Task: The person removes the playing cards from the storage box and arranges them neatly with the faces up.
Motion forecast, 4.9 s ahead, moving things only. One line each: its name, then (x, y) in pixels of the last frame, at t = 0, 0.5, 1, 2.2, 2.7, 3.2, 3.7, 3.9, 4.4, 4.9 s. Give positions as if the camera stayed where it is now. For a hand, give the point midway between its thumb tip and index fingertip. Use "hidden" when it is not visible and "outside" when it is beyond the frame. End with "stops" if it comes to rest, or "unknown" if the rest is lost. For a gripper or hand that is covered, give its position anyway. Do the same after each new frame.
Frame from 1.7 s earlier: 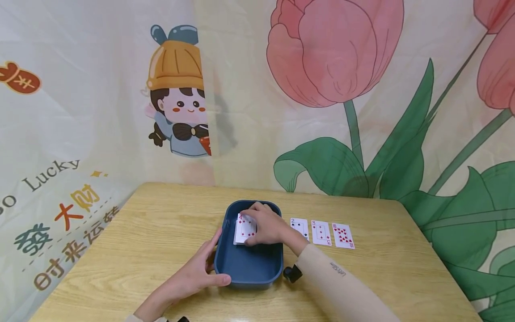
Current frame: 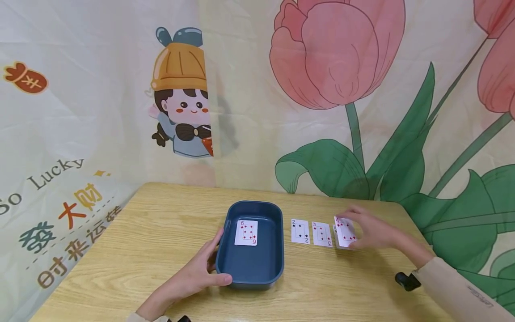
red four playing card: (345, 232) (363, 236) (367, 241) stops
right hand: (326, 229) (343, 234) (346, 240) (345, 240) (346, 240) (345, 240) (345, 239) (343, 235) (311, 216) (260, 219)

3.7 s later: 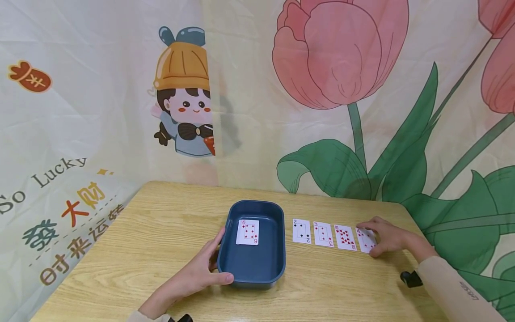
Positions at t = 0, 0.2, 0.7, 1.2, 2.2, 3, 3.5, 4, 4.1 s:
six of diamonds playing card: (248, 232) (248, 232) (248, 232) (248, 232) (247, 232) (248, 232) (250, 232) (275, 226) (281, 226)
right hand: (347, 239) (344, 236) (312, 216) (262, 219) (237, 229) (236, 229) (238, 230) (262, 225) (268, 225)

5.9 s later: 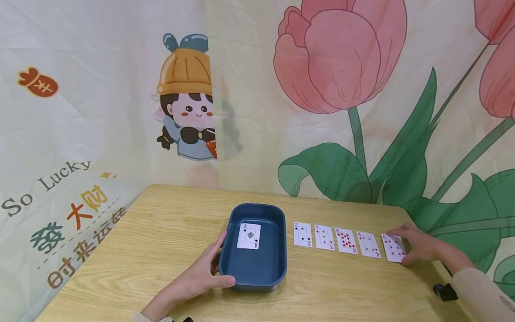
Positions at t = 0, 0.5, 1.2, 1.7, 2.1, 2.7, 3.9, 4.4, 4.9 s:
right hand: (377, 247) (379, 247) (379, 246) (375, 238) (351, 223) (299, 213) (238, 233) stops

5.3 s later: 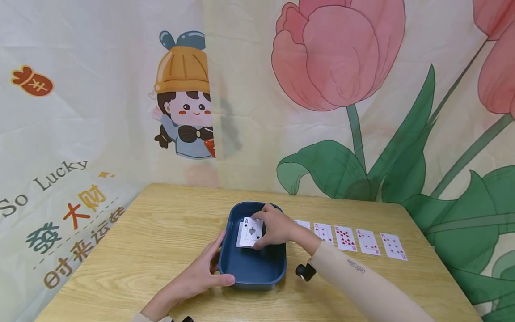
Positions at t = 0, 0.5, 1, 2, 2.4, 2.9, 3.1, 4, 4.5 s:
ace of spades playing card: (251, 232) (273, 235) (304, 250) (307, 265) stops
right hand: (240, 230) (261, 233) (290, 249) (292, 262) stops

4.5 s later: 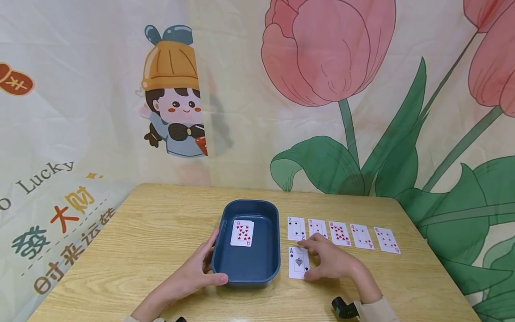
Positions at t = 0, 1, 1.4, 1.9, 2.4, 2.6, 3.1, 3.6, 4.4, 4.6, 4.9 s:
nine of hearts playing card: (242, 233) (242, 233) (242, 233) (241, 233) (241, 233) (241, 233) (243, 231) (251, 227) (302, 244) (316, 253) (324, 262)
right hand: (286, 257) (260, 224) (241, 225) (232, 231) (232, 232) (232, 232) (232, 229) (240, 226) (290, 242) (302, 251) (310, 259)

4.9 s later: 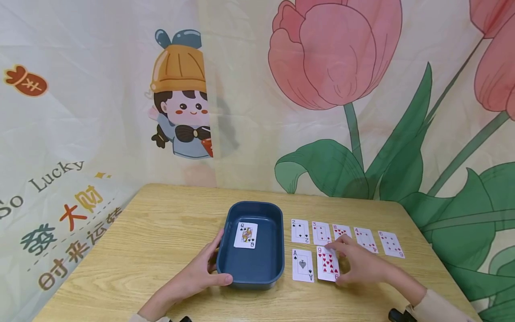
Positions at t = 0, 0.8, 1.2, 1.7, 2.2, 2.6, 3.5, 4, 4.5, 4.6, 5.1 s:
right hand: (314, 261) (314, 266) (313, 266) (313, 266) (313, 266) (313, 267) (313, 263) (297, 239) (264, 229) (259, 229) (243, 230)

